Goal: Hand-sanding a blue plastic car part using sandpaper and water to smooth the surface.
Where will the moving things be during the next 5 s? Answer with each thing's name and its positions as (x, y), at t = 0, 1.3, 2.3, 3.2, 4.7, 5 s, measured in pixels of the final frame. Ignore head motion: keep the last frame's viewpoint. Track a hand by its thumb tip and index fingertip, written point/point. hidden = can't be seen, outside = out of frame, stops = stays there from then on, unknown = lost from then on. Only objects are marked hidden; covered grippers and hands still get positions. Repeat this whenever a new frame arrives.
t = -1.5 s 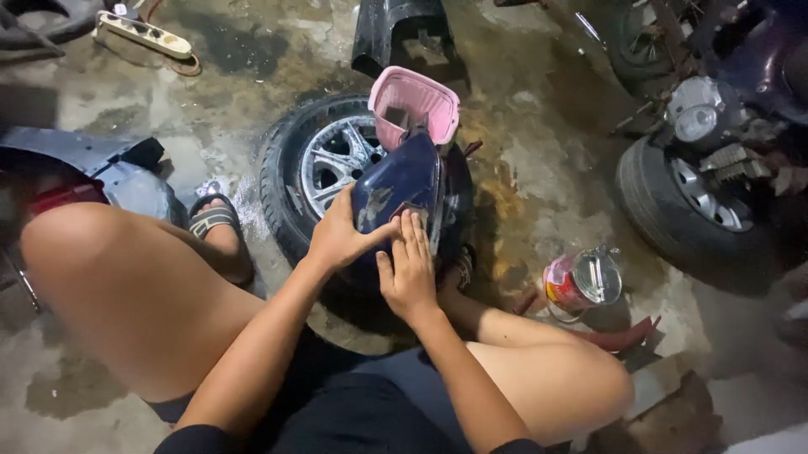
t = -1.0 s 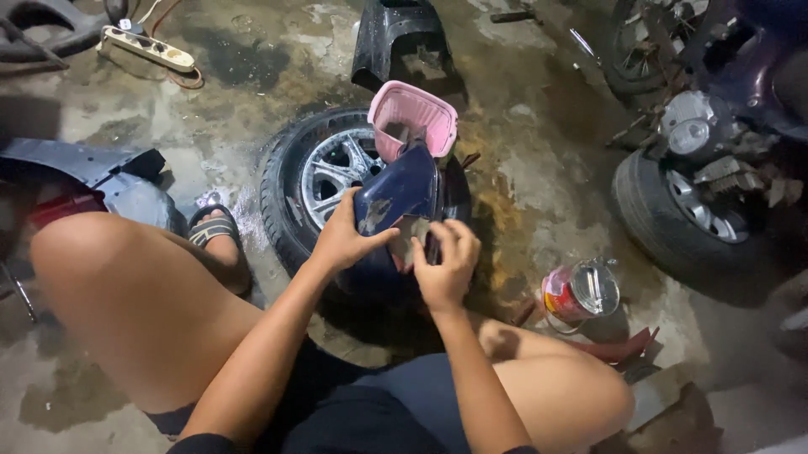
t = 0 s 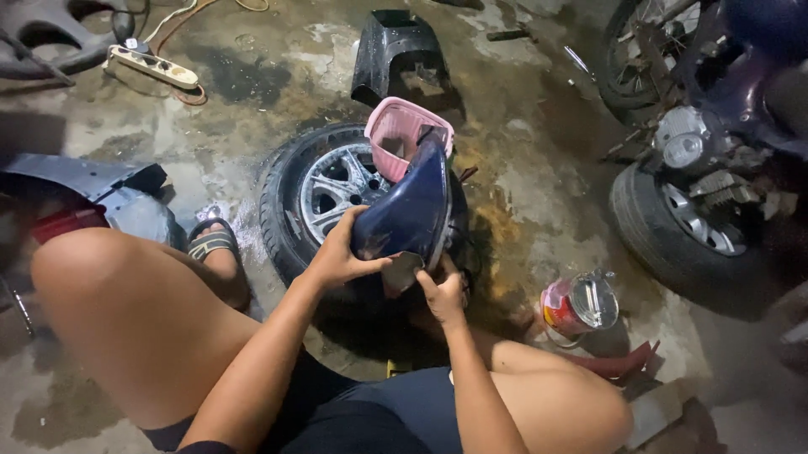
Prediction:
small piece of sandpaper: (401, 271) (395, 289) (399, 241) (431, 176) (448, 176) (437, 184)
left hand: (388, 263)/(369, 207) (379, 285)/(376, 221) (393, 234)/(397, 231) (442, 245)/(449, 183) (478, 255)/(463, 180) (464, 268)/(451, 191)
right hand: (414, 273)/(427, 256) (520, 188)/(500, 152) (462, 122)/(440, 157) (461, 132)/(447, 155) (474, 142)/(476, 165) (465, 140)/(468, 163)

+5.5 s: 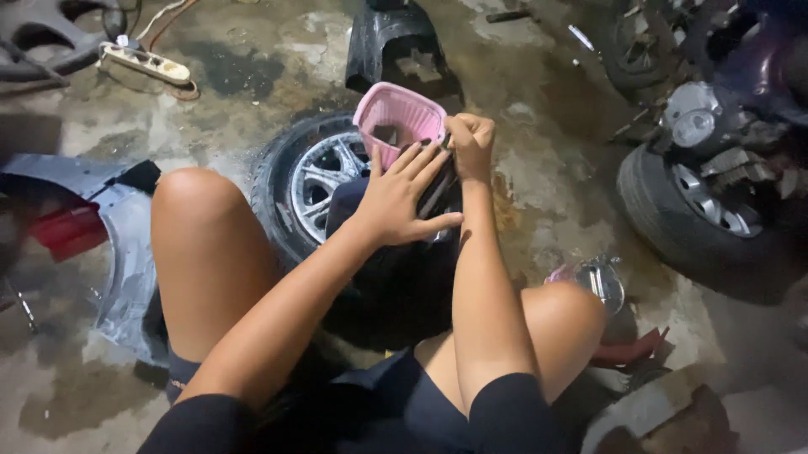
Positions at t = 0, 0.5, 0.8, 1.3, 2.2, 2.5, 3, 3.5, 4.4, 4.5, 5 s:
dark blue plastic body panel: (398, 208) (397, 208) (399, 209) (398, 218) (406, 213) (401, 218) (400, 204) (400, 202) (407, 197) (414, 194) (413, 189)
small piece of sandpaper: (427, 150) (422, 162) (418, 166) (425, 169) (427, 162) (418, 160) (428, 164) (441, 159) (449, 156) (444, 169) (444, 162)
left hand: (459, 223)/(444, 152) (457, 242)/(440, 167) (447, 246)/(437, 175) (382, 208)/(435, 187) (422, 222)/(435, 171) (426, 184)/(428, 158) (434, 233)/(437, 179) (451, 232)/(449, 169) (459, 238)/(455, 165) (451, 260)/(446, 183) (454, 251)/(447, 174)
right hand: (445, 121)/(451, 141) (447, 120)/(454, 145) (448, 120)/(456, 142) (455, 116)/(462, 140) (459, 117)/(463, 140) (457, 116)/(460, 142) (457, 115)/(460, 141) (461, 120)/(454, 133) (467, 111)/(459, 132) (476, 109)/(470, 130) (473, 105)/(462, 124)

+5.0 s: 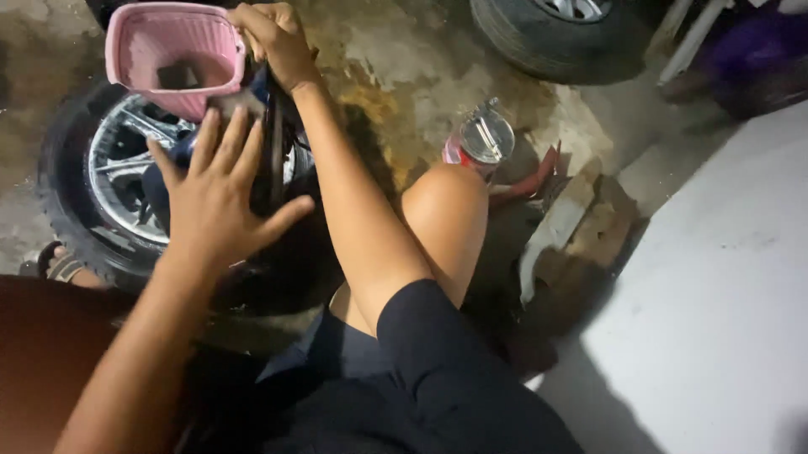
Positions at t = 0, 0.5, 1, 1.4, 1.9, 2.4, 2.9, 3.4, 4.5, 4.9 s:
dark blue plastic body panel: (227, 158) (237, 175) (234, 184) (235, 186) (234, 186) (225, 174) (227, 183) (229, 182) (221, 177) (224, 175)
small piece of sandpaper: (235, 108) (237, 94) (230, 94) (230, 93) (228, 104) (239, 140) (233, 147) (225, 136) (220, 102) (205, 108)
left hand: (310, 206)/(254, 120) (316, 176)/(258, 101) (315, 181)/(250, 98) (319, 178)/(248, 94) (322, 192)/(249, 105) (317, 240)/(255, 150) (323, 244)/(254, 158) (315, 228)/(244, 143) (315, 184)/(246, 107) (293, 172)/(228, 105)
right hand: (237, 13)/(242, 44) (246, 30)/(257, 60) (243, 25)/(256, 56) (246, 27)/(258, 56) (246, 28)/(260, 55) (258, 13)/(270, 43) (256, 26)/(265, 54) (254, 30)/(263, 54) (256, 32)/(275, 57) (256, 38)/(276, 63)

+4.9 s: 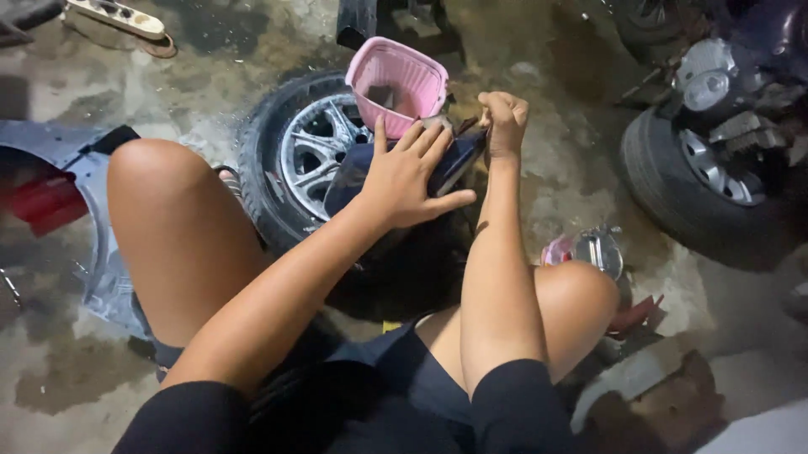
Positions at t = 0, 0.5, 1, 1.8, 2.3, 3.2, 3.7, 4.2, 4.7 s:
dark blue plastic body panel: (404, 177) (406, 176) (409, 170) (406, 170) (396, 176) (402, 169) (405, 180) (390, 160) (385, 162)
small piece of sandpaper: (436, 127) (455, 140) (438, 136) (448, 130) (436, 149) (445, 142) (451, 127) (439, 118) (420, 143)
left hand: (470, 203)/(447, 132) (476, 234)/(464, 151) (462, 225)/(447, 147) (472, 220)/(456, 137) (460, 228)/(443, 159) (471, 212)/(451, 150) (472, 199)/(464, 130) (458, 200)/(449, 130) (435, 229)/(427, 156)
right hand: (482, 94)/(485, 116) (496, 91)/(497, 116) (483, 87)/(494, 115) (484, 94)/(489, 118) (476, 115)/(481, 136) (479, 110)/(487, 129) (473, 119)/(484, 137) (459, 96)/(476, 118) (450, 91)/(467, 109)

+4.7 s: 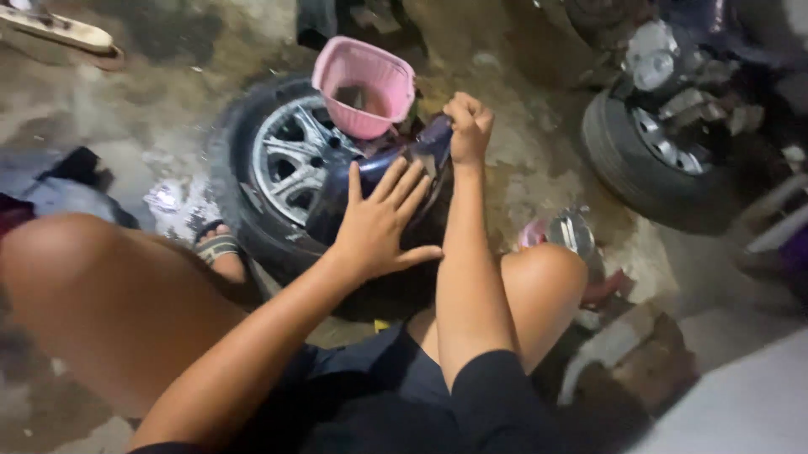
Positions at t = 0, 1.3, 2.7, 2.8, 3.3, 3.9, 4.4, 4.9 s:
small piece of sandpaper: (419, 166) (416, 163) (430, 132) (425, 162) (401, 171) (403, 167) (419, 171) (416, 157)
left hand: (443, 256)/(427, 179) (443, 251)/(426, 172) (462, 217)/(440, 141) (453, 253)/(438, 174) (431, 258)/(416, 180) (443, 244)/(421, 172) (446, 247)/(439, 182) (446, 231)/(433, 163)
right hand: (444, 107)/(463, 124) (440, 101)/(460, 121) (442, 108)/(456, 131) (448, 106)/(465, 129) (448, 106)/(459, 128) (462, 108)/(469, 126) (461, 113)/(479, 130) (472, 106)/(477, 123)

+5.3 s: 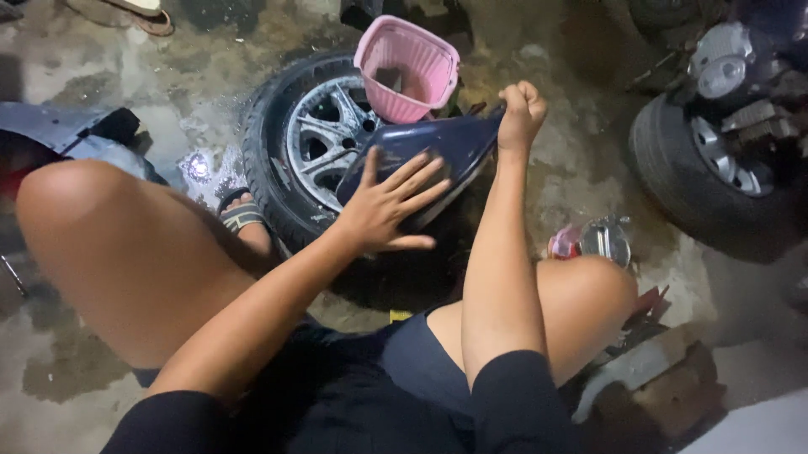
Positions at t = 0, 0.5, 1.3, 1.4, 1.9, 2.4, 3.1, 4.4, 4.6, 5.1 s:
dark blue plastic body panel: (423, 161) (425, 161) (428, 162) (428, 158) (436, 160) (442, 168) (435, 171) (439, 171) (447, 177) (449, 179)
small piece of sandpaper: (431, 166) (432, 166) (415, 152) (424, 114) (424, 120) (404, 123) (488, 142) (434, 146) (455, 138) (371, 178)
left hand: (436, 246)/(447, 180) (443, 245)/(451, 178) (452, 226)/(438, 157) (467, 187)/(444, 116) (472, 195)/(445, 122) (455, 200)/(420, 124) (493, 228)/(502, 153) (466, 227)/(458, 159) (484, 213)/(475, 148) (415, 230)/(380, 177)
right hand: (512, 90)/(518, 109) (518, 92)/(514, 104) (512, 97)/(526, 113) (508, 98)/(521, 114) (526, 108)/(532, 121) (531, 113)/(534, 119) (529, 115)/(526, 122) (536, 129)/(536, 136) (544, 139)/(543, 144) (556, 161)/(549, 160)

